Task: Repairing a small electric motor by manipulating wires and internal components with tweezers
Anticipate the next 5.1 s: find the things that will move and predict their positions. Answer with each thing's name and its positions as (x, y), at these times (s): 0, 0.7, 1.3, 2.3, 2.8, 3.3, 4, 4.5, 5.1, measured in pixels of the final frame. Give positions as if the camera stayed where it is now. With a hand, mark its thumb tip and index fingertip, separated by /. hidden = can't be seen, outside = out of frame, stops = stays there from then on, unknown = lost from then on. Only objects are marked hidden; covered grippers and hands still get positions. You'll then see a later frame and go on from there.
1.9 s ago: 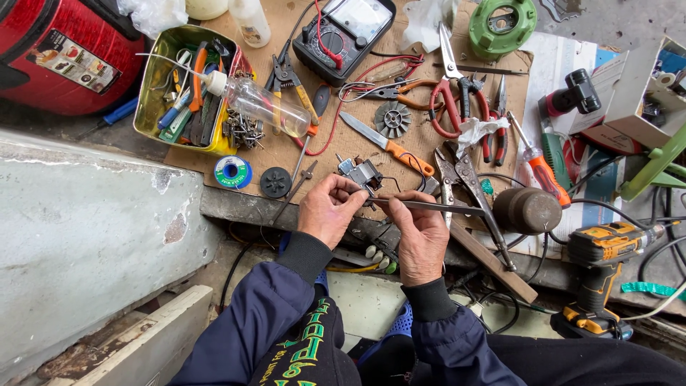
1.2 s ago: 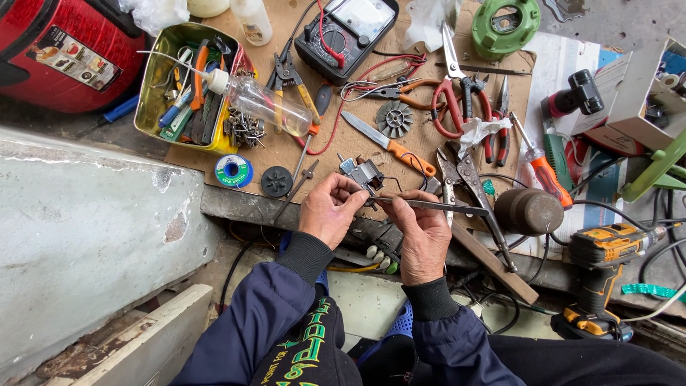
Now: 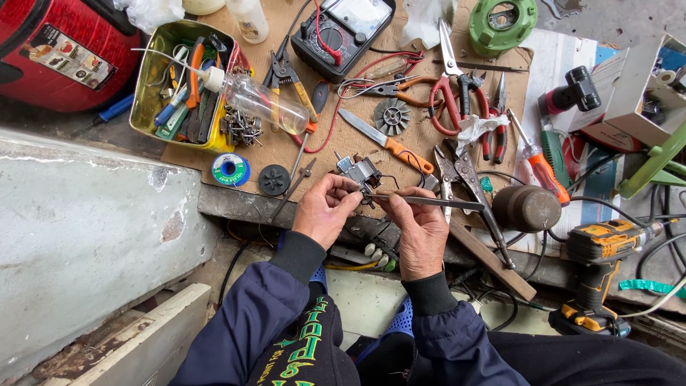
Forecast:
metal tweezers: (429, 200) (429, 199) (429, 199) (429, 202) (428, 204) (431, 195) (404, 198) stops
orange-handled knife: (387, 142) (387, 142) (387, 142) (387, 142) (387, 142) (387, 142) (371, 137) (403, 110) (405, 203)
left hand: (359, 197)/(355, 190) (361, 198)/(354, 191) (361, 197)/(355, 189) (356, 203)/(352, 191) (359, 197)/(356, 192) (359, 202)/(359, 191) (367, 206)/(368, 198) (366, 199)/(362, 189) (357, 199)/(356, 187)
right hand: (396, 197)/(402, 193) (397, 197)/(403, 193) (398, 197)/(404, 193) (395, 197)/(401, 194) (398, 198)/(404, 195) (423, 186)/(427, 187) (380, 150)/(383, 127) (401, 124)/(403, 121) (406, 206)/(392, 195)

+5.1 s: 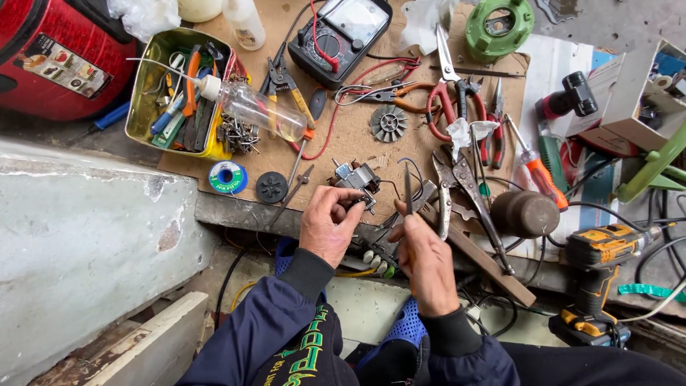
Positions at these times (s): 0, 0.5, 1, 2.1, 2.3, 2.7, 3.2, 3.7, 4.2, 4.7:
orange-handled knife: (409, 214) (396, 231) (380, 233) (377, 232) (380, 240) (380, 235) (379, 228) stops
right hand: (411, 218)/(397, 205) (400, 219)/(396, 198) (383, 219)/(378, 199) (382, 219)/(376, 198) (380, 218)/(375, 197) (381, 216)/(374, 195) stops

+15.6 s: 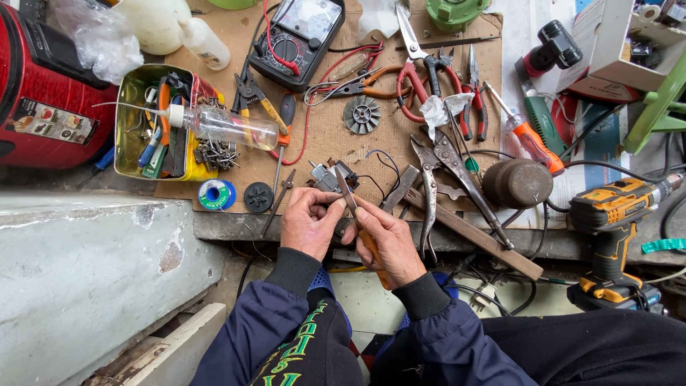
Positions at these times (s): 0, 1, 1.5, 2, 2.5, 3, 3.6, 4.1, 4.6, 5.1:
orange-handled knife: (359, 222) (374, 228) (372, 230) (362, 237) (359, 232) (360, 231) (360, 236) (361, 234) (365, 204) (363, 204)
right hand: (362, 212)/(351, 196) (379, 214)/(370, 197) (376, 214)/(367, 196) (365, 220)/(357, 200) (363, 215)/(356, 196) (365, 215)/(355, 196) (362, 219)/(355, 198) (364, 215)/(357, 196) (372, 204)/(363, 199) (363, 208)/(360, 192)

